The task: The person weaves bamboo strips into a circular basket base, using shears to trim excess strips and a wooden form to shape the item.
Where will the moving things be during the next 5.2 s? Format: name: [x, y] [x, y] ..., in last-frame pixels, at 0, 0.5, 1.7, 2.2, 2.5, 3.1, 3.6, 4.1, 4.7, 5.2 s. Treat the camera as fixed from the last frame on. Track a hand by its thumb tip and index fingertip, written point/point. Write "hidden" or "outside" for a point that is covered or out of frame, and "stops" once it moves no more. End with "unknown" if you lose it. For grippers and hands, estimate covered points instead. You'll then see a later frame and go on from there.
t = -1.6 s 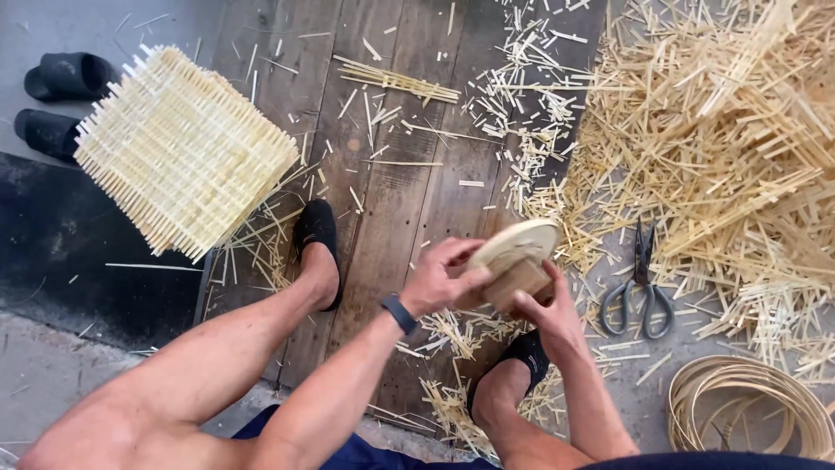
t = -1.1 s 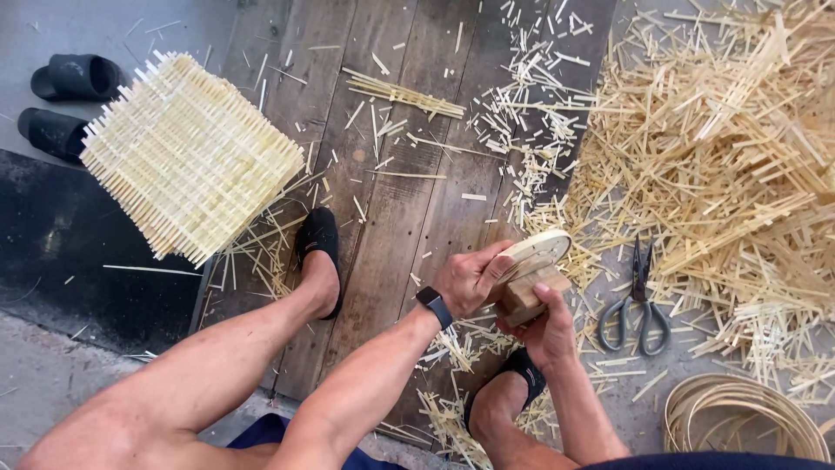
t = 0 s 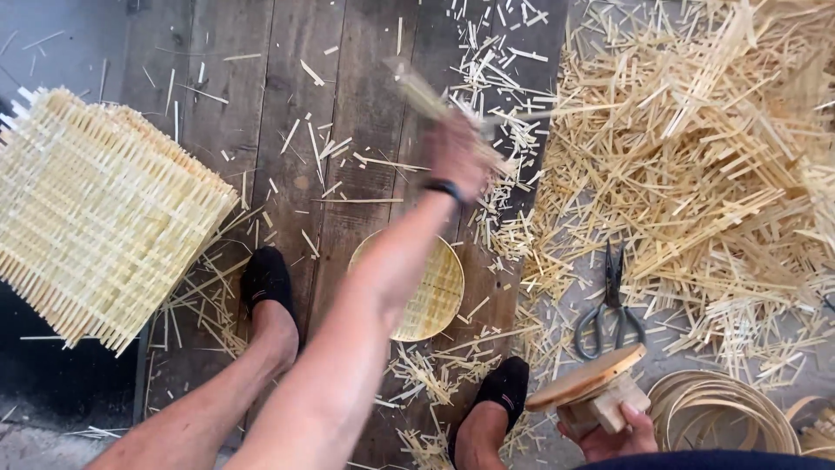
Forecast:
round wooden form with block base: [590, 384] [569, 379] [491, 312] [526, 344] [464, 335] [447, 319] [447, 319] [447, 319] [447, 319] [448, 310]
round woven bamboo tray: [420, 287] [399, 276] [333, 93] [333, 93] [372, 85] [390, 180] [395, 181] [391, 186] [344, 60] [366, 56]
left hand: [485, 163]/[471, 133] [457, 309]/[443, 271] [342, 201]/[332, 162] [216, 245]/[186, 213] [345, 133]/[333, 136] [353, 213]/[333, 208] [345, 165]/[336, 158] [393, 258]/[392, 230] [349, 136]/[354, 114] [190, 282]/[126, 224]
right hand: [630, 421]/[602, 385] [607, 392]/[581, 353] [539, 330]/[513, 286] [569, 346]/[570, 316] [518, 347]/[508, 337] [520, 351]/[510, 346] [517, 366]/[509, 359] [518, 363]/[510, 356] [520, 362]/[511, 356] [490, 327]/[479, 324]

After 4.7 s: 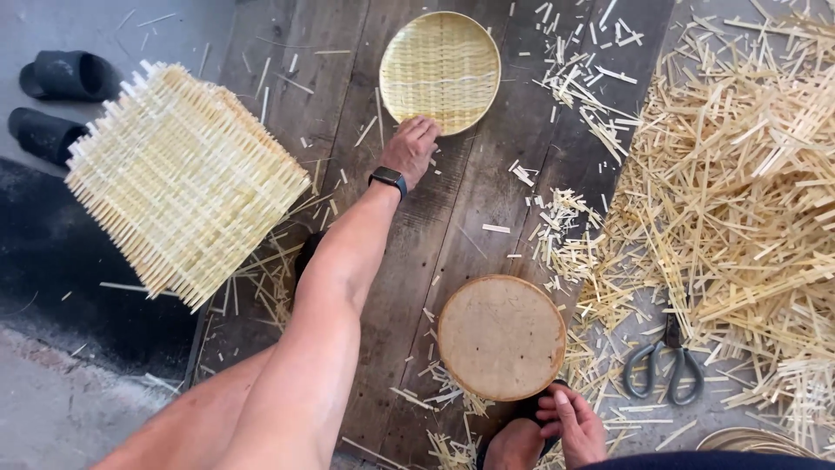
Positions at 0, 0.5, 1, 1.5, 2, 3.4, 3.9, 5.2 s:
round wooden form with block base: [501, 337] [504, 323] [482, 393] hidden hidden hidden hidden hidden
round woven bamboo tray: [440, 73] [460, 92] stops
square woven bamboo mat: [183, 185] [179, 199] [465, 296] [511, 307] [521, 291] [521, 302] stops
thin bamboo hoop: hidden hidden hidden hidden hidden outside outside [514, 315]
left hand: [429, 144]/[437, 124] [270, 254]/[227, 193] [425, 354]/[450, 329] [448, 279]/[438, 269] [458, 274]/[453, 260] [509, 352]/[521, 387] [466, 309]/[469, 373] [461, 274]/[460, 263]
right hand: [559, 393]/[549, 385] [537, 350]/[524, 346] [606, 361]/[566, 345] [555, 346]/[566, 336] [658, 400]/[686, 396] [536, 411]/[543, 399] [475, 367]/[469, 364] [589, 337]/[598, 332]

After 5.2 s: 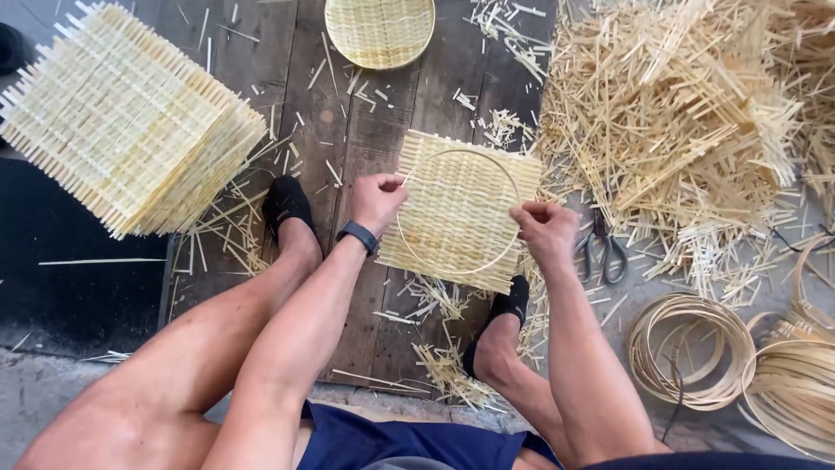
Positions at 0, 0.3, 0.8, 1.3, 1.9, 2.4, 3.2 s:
left hand: [406, 188]/[403, 180] [409, 202]/[405, 192] [409, 200]/[403, 188] [408, 199]/[403, 191] [433, 178]/[431, 167] [460, 156]/[463, 153] [467, 165]/[456, 150]
right hand: [519, 211]/[524, 208] [515, 219]/[524, 209] [514, 217]/[521, 210] [514, 214]/[519, 211] [439, 257]/[462, 205] [430, 239]/[436, 200] [571, 163]/[561, 168]

